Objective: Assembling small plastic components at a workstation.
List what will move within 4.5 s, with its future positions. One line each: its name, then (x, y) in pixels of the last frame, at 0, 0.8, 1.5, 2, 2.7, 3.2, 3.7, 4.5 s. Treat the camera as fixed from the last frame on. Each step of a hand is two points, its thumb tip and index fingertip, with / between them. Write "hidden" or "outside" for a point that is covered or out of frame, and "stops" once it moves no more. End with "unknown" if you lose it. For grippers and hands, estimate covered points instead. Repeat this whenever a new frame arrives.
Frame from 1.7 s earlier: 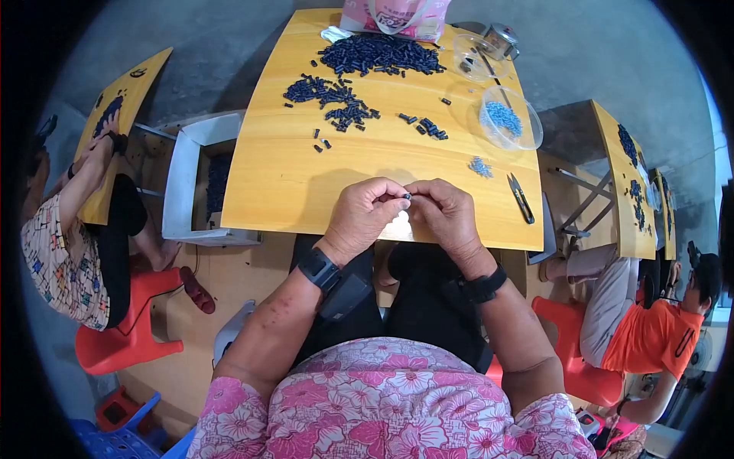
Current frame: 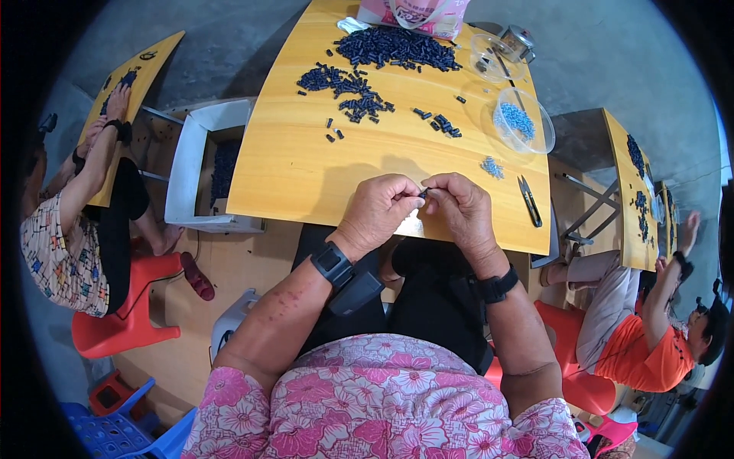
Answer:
dark blue plastic tube piece: (423, 193) (422, 196) (427, 210) hidden hidden hidden hidden (427, 213)
left hand: (414, 202)/(415, 198) (417, 198)/(416, 197) (421, 213)/(423, 207) (421, 217)/(414, 212) (417, 224)/(415, 210) (419, 225)/(417, 206) (415, 230)/(416, 206) (421, 216)/(417, 213)
right hand: (430, 193)/(428, 186) (428, 199)/(425, 190) (432, 162)/(425, 149) (394, 179)/(387, 164) (381, 191)/(382, 169) (380, 198)/(384, 171) (373, 198)/(381, 172) (429, 229)/(427, 208)

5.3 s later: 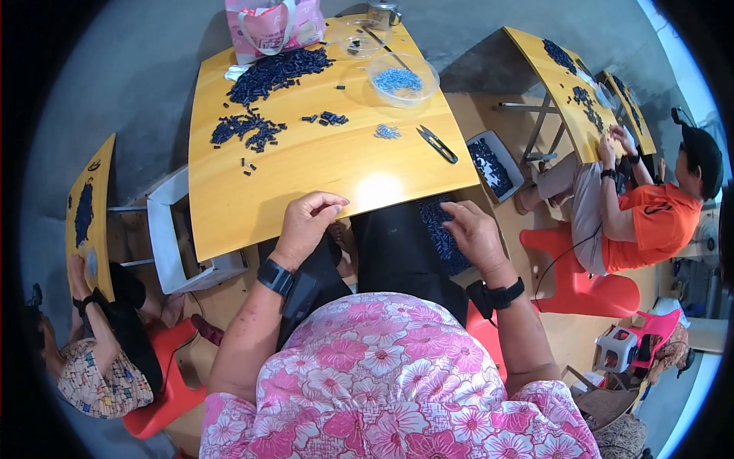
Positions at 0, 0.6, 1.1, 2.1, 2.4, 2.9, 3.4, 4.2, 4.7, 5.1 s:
left hand: (336, 207)/(341, 205) (412, 286)/(429, 280) (417, 277)/(433, 286) (403, 336)/(410, 320) (426, 362)/(450, 304) (431, 399)/(460, 325) (423, 402)/(451, 328) (411, 338)/(441, 290) (385, 304)/(416, 250) (333, 211)/(329, 198)
right hand: (447, 225)/(446, 206) (285, 381)/(274, 362) (273, 392)/(263, 370) (293, 411)/(282, 392) (306, 404)/(298, 386) (320, 400)/(319, 382) (317, 408)/(319, 392) (283, 399)/(291, 385) (277, 376)/(253, 364) (310, 201)/(298, 192)

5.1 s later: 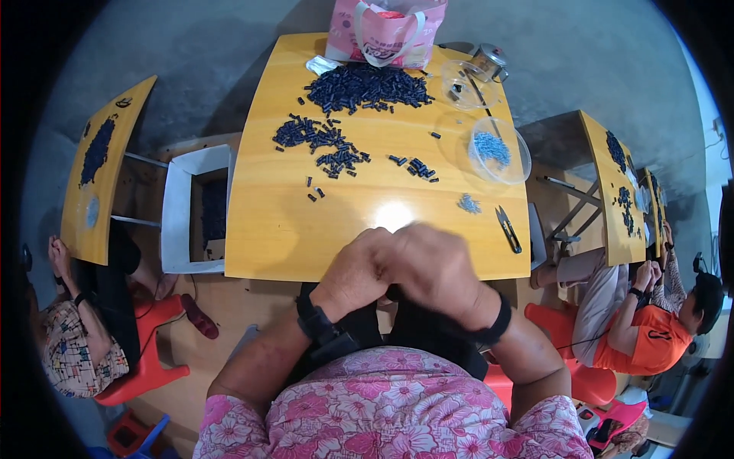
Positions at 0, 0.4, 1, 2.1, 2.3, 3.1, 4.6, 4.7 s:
dark blue plastic tube piece: hidden hidden hidden (407, 249) (403, 261) (397, 265) (397, 245) (396, 243)
left hand: (399, 270)/(398, 256) (392, 255)/(391, 253) (393, 255)/(391, 254) (401, 256)/(403, 254) (397, 262)/(402, 263) (394, 270)/(397, 266) (392, 252)/(392, 249) (391, 250)/(391, 247)
right hand: (393, 267)/(386, 256) (444, 171)/(438, 169) (440, 172)/(435, 171) (415, 252)/(414, 245) (410, 262)/(410, 258) (406, 270)/(399, 262) (427, 210)/(426, 211) (427, 217)/(424, 215)

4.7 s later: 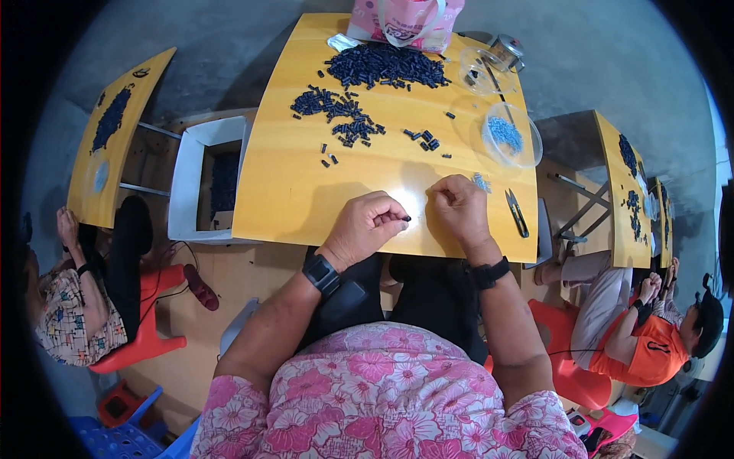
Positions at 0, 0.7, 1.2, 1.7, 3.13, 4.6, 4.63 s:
right hand: (438, 196)/(435, 193) (418, 215)/(414, 200) (421, 215)/(419, 199) (419, 220)/(416, 202) (421, 223)/(418, 214) (453, 164)/(450, 159) (453, 164)/(450, 160)

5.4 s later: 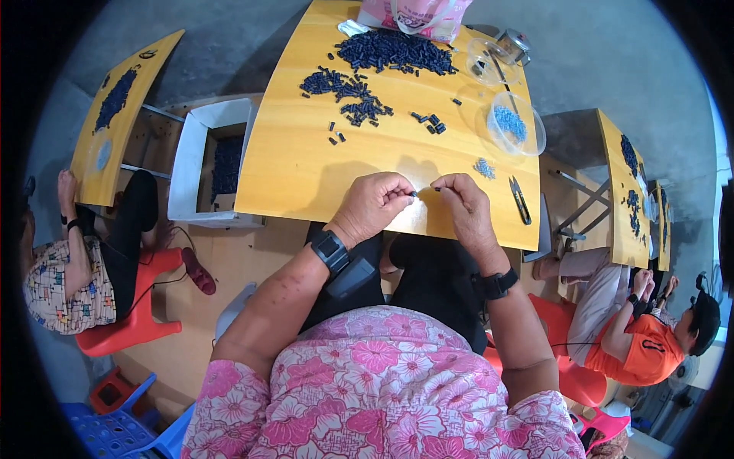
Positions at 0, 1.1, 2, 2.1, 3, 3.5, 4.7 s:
small dark plastic cap: (437, 189) (421, 200) (416, 196) (416, 196) hidden hidden hidden
right hand: (440, 198)/(437, 187) (428, 197)/(423, 198) (425, 200)/(420, 194) (425, 200)/(421, 195) (424, 189)/(423, 185) (425, 193)/(422, 192) (424, 189)/(417, 184)

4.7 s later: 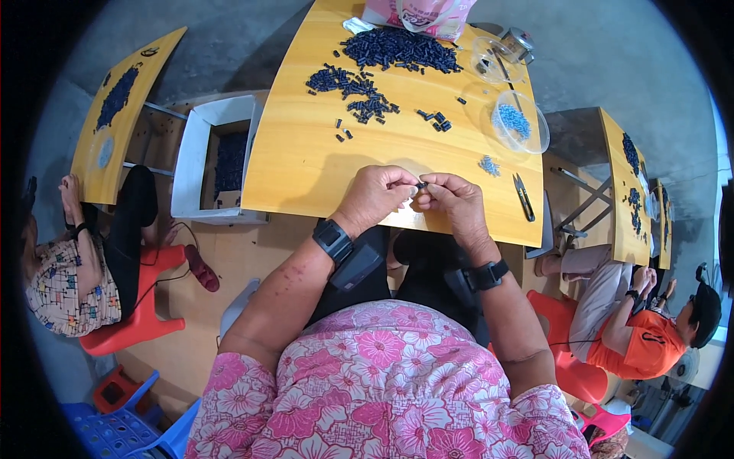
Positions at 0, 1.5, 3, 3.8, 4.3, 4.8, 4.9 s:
left hand: (409, 189)/(412, 186) (409, 186)/(414, 183) (416, 203)/(415, 198) (417, 208)/(415, 190) (418, 211)/(417, 191) (416, 210)/(415, 186) (413, 202)/(413, 184)
right hand: (429, 185)/(423, 180) (427, 182)/(421, 179) (403, 152)/(399, 135) (377, 183)/(379, 161) (375, 188)/(377, 163) (375, 188)/(377, 164) (375, 182)/(376, 167)

